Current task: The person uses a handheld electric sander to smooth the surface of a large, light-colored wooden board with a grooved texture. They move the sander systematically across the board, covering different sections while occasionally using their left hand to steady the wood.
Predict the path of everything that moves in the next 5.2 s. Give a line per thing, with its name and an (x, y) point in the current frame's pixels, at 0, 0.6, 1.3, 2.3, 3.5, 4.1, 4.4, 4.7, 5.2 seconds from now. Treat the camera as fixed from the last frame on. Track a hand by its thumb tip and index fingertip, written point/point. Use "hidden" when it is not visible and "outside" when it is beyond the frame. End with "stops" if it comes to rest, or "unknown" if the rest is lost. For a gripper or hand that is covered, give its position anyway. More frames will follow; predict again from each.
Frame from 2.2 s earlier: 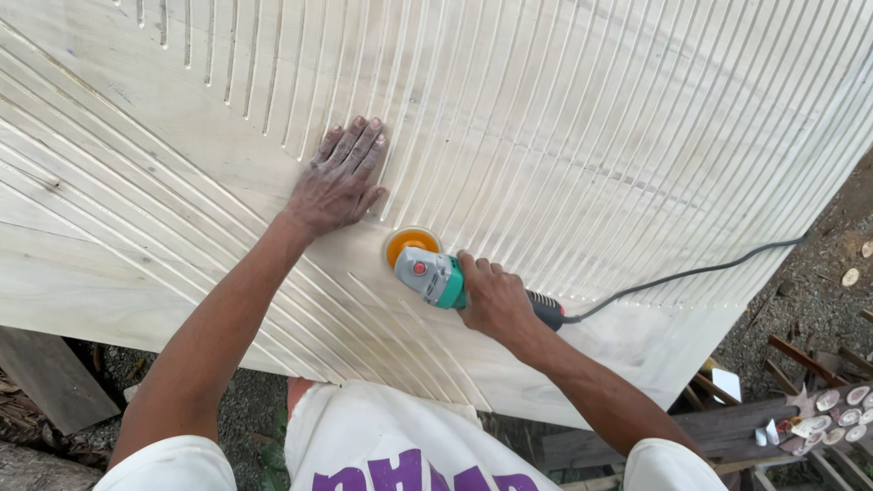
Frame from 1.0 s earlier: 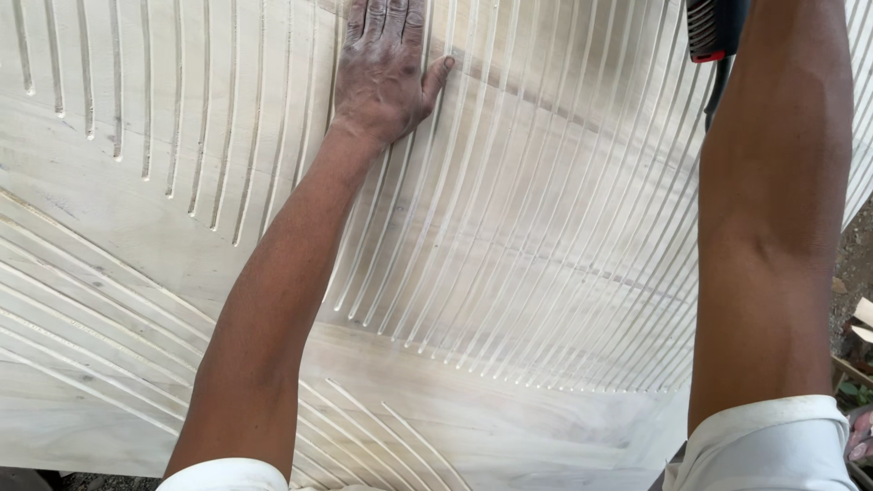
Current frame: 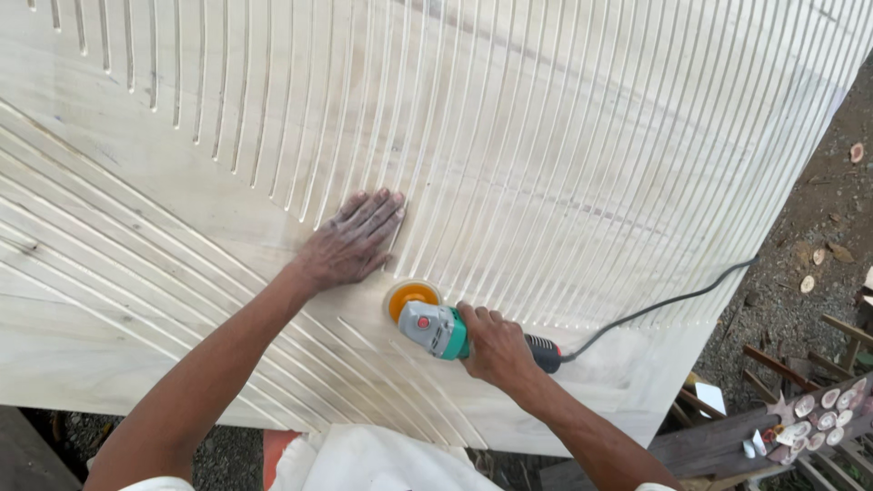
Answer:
green and gray corded electric sander: (460, 336) (560, 55) outside (473, 293) (391, 369) (412, 330) (416, 394) (389, 368) (380, 401)
left hand: (390, 246)/(398, 197) (438, 21)/outside outside (476, 295)/(473, 284) (384, 366)/(396, 351) (407, 333)/(411, 317) (422, 394)/(425, 377) (399, 371)/(406, 359) (390, 401)/(392, 384)
right hand: (462, 348)/(462, 301) (548, 90)/(570, 27) outside (470, 312)/(476, 269) (391, 391)/(388, 339) (407, 361)/(410, 309) (429, 418)/(409, 367) (410, 398)/(391, 347) (399, 415)/(379, 373)

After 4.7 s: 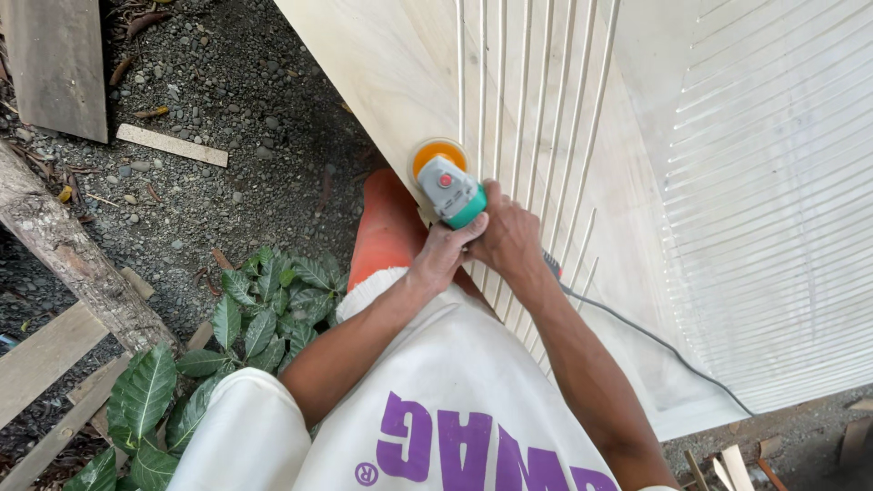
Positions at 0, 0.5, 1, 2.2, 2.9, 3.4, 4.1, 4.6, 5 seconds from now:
green and gray corded electric sander: (469, 211) (437, 234) (568, 177) (672, 158) (613, 212) (594, 146) (582, 192) (772, 143) outside
left hand: (481, 222)/(483, 216) (453, 241)/(454, 228) (576, 197)/(567, 178) (701, 168)/(682, 152) (631, 227)/(618, 211) (620, 162)/(603, 147) (603, 207)/(590, 186) (798, 160)/(779, 142) outside
right hand: (468, 252)/(489, 194) (445, 259)/(458, 208) (525, 205)/(581, 169) (632, 185)/(692, 138) (579, 237)/(631, 190) (566, 182)/(622, 131) (560, 219)/(608, 171) (735, 152)/(802, 125) outside

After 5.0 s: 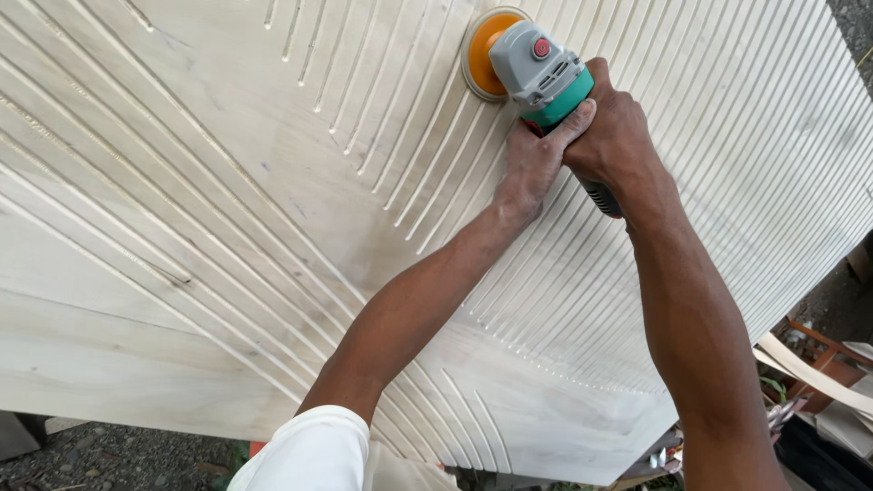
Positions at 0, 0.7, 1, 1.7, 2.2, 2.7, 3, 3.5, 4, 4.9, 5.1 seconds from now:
green and gray corded electric sander: (562, 102) outside outside (396, 312) (441, 264) (630, 15) outside outside outside (394, 307) (418, 256)
left hand: (591, 109)/(583, 97) outside outside (411, 325)/(403, 299) (460, 280)/(446, 246) (669, 13)/(654, 2) outside outside (339, 74)/outside (204, 328)/(144, 304) (261, 381)/(210, 357)
right hand: (545, 133)/(584, 80) outside outside (391, 358)/(403, 285) (442, 293)/(452, 235) (598, 67)/outside outside outside outside (396, 329)/(396, 280) (405, 282)/(426, 234)

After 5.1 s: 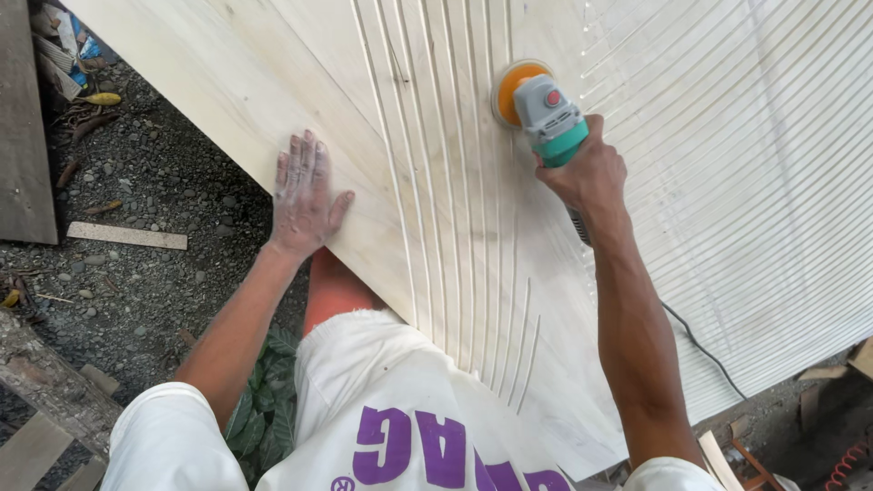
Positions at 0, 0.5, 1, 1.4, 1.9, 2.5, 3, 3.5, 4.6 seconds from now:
green and gray corded electric sander: (563, 146) (436, 282) (458, 260) (459, 241) (439, 303) (408, 112) (412, 163) (443, 283) (508, 131)
left hand: (354, 190)/(322, 141) (440, 289)/(447, 284) (461, 263)/(467, 252) (462, 245)/(470, 238) (447, 310)/(458, 301) (412, 124)/(436, 127) (417, 171)/(436, 178) (454, 289)/(462, 282) (377, 208)/(369, 165)
right hand: (536, 165)/(581, 129) (429, 312)/(450, 259) (445, 285)/(471, 242) (444, 266)/(473, 221) (445, 319)/(444, 273) (419, 144)/(419, 88) (422, 195)/(428, 143) (437, 308)/(452, 262) (485, 148)/(531, 123)

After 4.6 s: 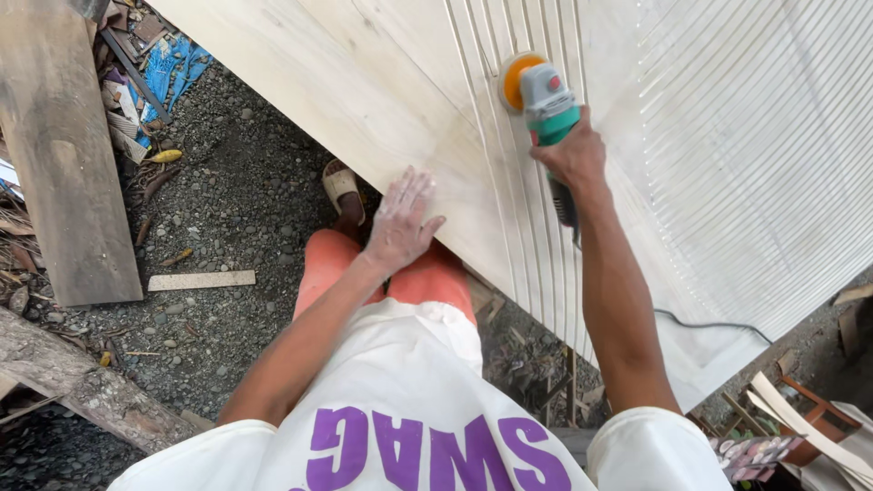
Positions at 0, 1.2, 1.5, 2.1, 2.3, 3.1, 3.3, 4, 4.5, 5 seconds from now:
green and gray corded electric sander: (554, 130) outside outside outside outside outside outside outside outside outside
left hand: (444, 218)/(433, 180) outside outside outside outside outside outside outside outside outside
right hand: (534, 149)/(575, 119) (635, 18)/outside outside outside outside outside outside outside outside outside

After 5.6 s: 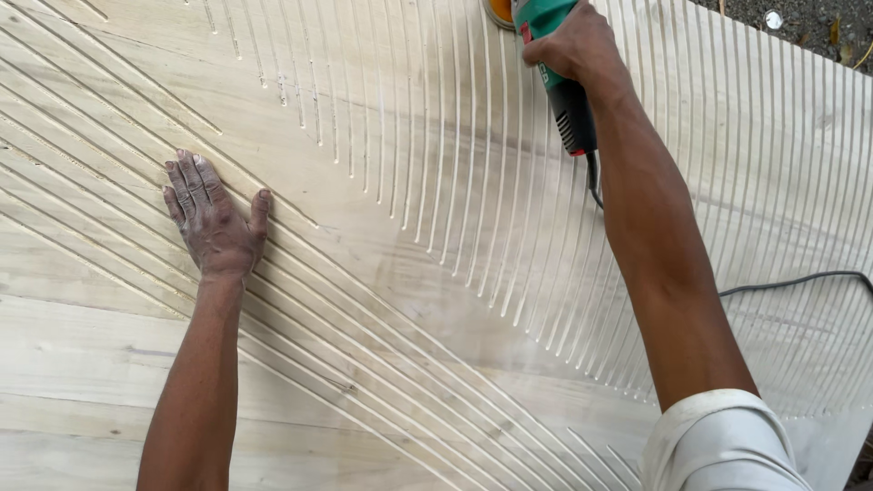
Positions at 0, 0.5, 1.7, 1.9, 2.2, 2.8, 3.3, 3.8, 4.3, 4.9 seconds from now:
green and gray corded electric sander: (548, 34) (472, 136) (386, 406) (393, 476) (426, 395) (462, 154) (400, 274) outside (399, 463) outside
left hand: (267, 191)/(196, 159) (268, 189)/(197, 157) (386, 464)/(393, 448) (403, 485)/(426, 470) (430, 396)/(438, 380) (461, 360)/(430, 328) (379, 464)/(341, 442) outside outside outside
right hand: (526, 66)/(561, 24) (471, 173)/(489, 118) (405, 428)/(399, 388) outside/(402, 456) (436, 421)/(435, 376) (458, 180)/(473, 142) (394, 296)/(416, 253) outside/(400, 479) outside/(402, 446) outside

